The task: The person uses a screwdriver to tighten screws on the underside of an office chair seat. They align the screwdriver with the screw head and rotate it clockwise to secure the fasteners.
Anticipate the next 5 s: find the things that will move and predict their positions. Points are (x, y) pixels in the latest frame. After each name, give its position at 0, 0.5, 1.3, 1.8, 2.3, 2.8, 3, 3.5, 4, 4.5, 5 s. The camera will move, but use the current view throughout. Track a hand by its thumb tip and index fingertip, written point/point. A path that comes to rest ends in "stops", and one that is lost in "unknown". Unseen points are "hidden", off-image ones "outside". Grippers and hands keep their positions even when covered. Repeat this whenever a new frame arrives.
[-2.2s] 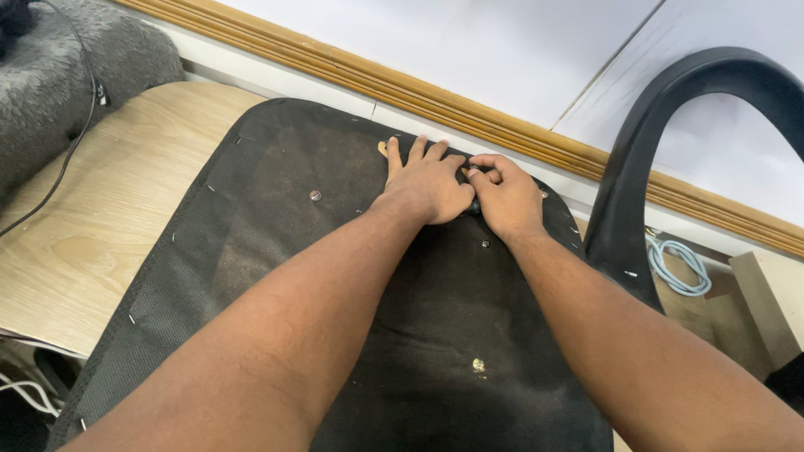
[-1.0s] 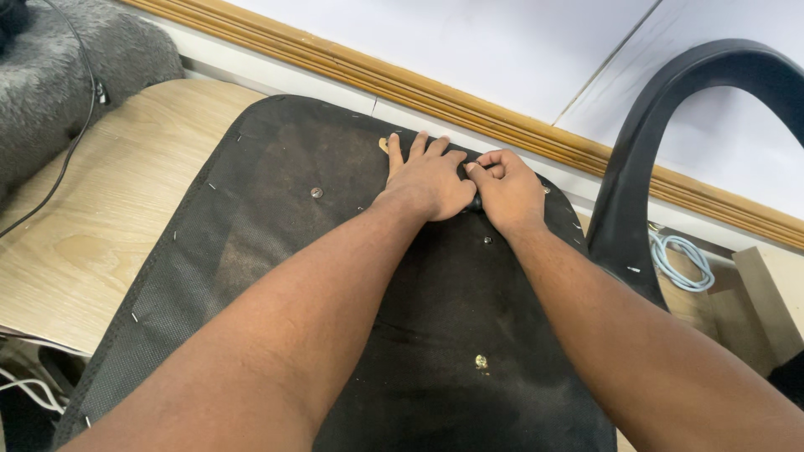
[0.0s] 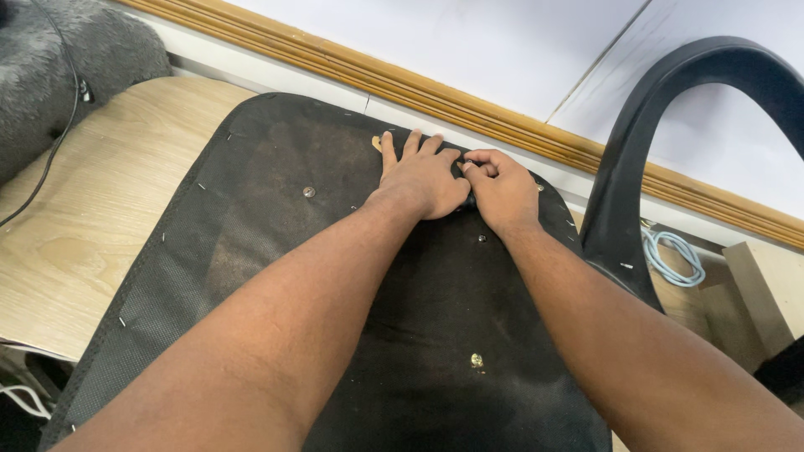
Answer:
red and black screwdriver: (469, 201) (469, 201) (469, 201) (469, 201) (469, 201) (469, 201) (464, 210) (480, 196) (551, 129) (562, 112) (537, 101)
left hand: (458, 181)/(453, 151) (457, 181)/(451, 152) (458, 179)/(453, 150) (458, 181)/(452, 150) (455, 181)/(452, 151) (459, 180)/(455, 152) (459, 195)/(466, 158) (435, 148)/(445, 133) (458, 175)/(454, 162) (463, 160)/(466, 155) (465, 159)/(465, 158)
right hand: (465, 168)/(468, 160) (468, 167)/(470, 157) (471, 167)/(472, 160) (465, 165)/(471, 156) (465, 162)/(475, 163) (477, 168)/(473, 156) (483, 207)/(467, 179) (489, 203)/(485, 194) (520, 141)/(508, 176) (516, 117)/(503, 131) (492, 129)/(486, 134)

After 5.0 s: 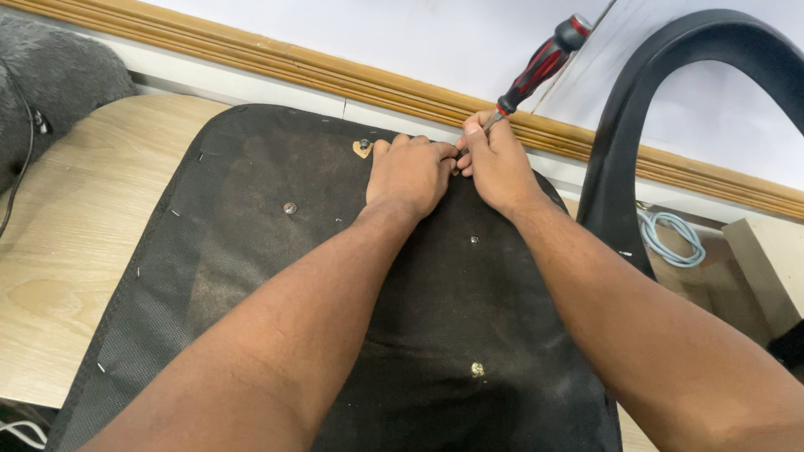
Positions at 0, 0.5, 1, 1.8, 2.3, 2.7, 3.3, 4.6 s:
red and black screwdriver: (518, 93) (498, 83) (499, 83) (484, 80) (486, 76) (487, 86) (510, 92) (490, 80)
right hand: (474, 125)/(468, 131) (459, 132)/(458, 138) (459, 137)/(457, 137) (457, 141)/(453, 136) (459, 141)/(453, 135) (457, 142)/(455, 139) (461, 141)/(456, 132) (459, 142)/(459, 134)

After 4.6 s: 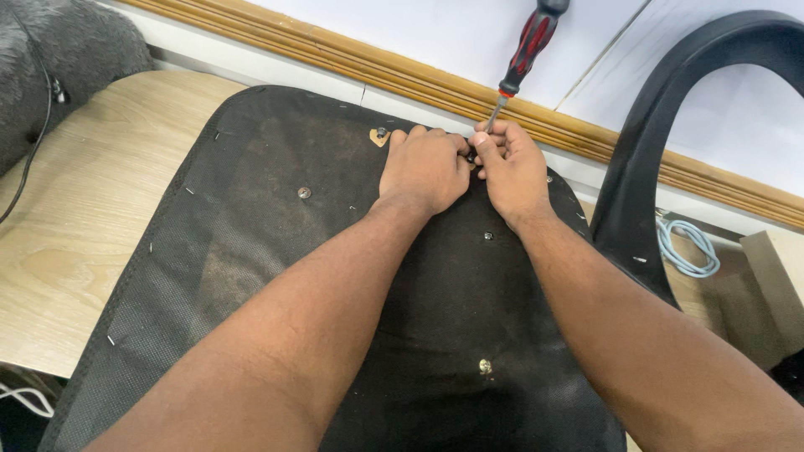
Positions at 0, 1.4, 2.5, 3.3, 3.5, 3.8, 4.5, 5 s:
red and black screwdriver: (514, 78) (506, 77) (539, 85) (511, 82) (514, 79) (512, 77) (493, 74) (515, 80)
right hand: (478, 138)/(478, 131) (475, 138)/(479, 127) (494, 130)/(480, 121) (476, 129)/(479, 132) (478, 131)/(479, 130) (477, 133)/(475, 125) (472, 135)/(477, 133) (479, 132)/(476, 127)

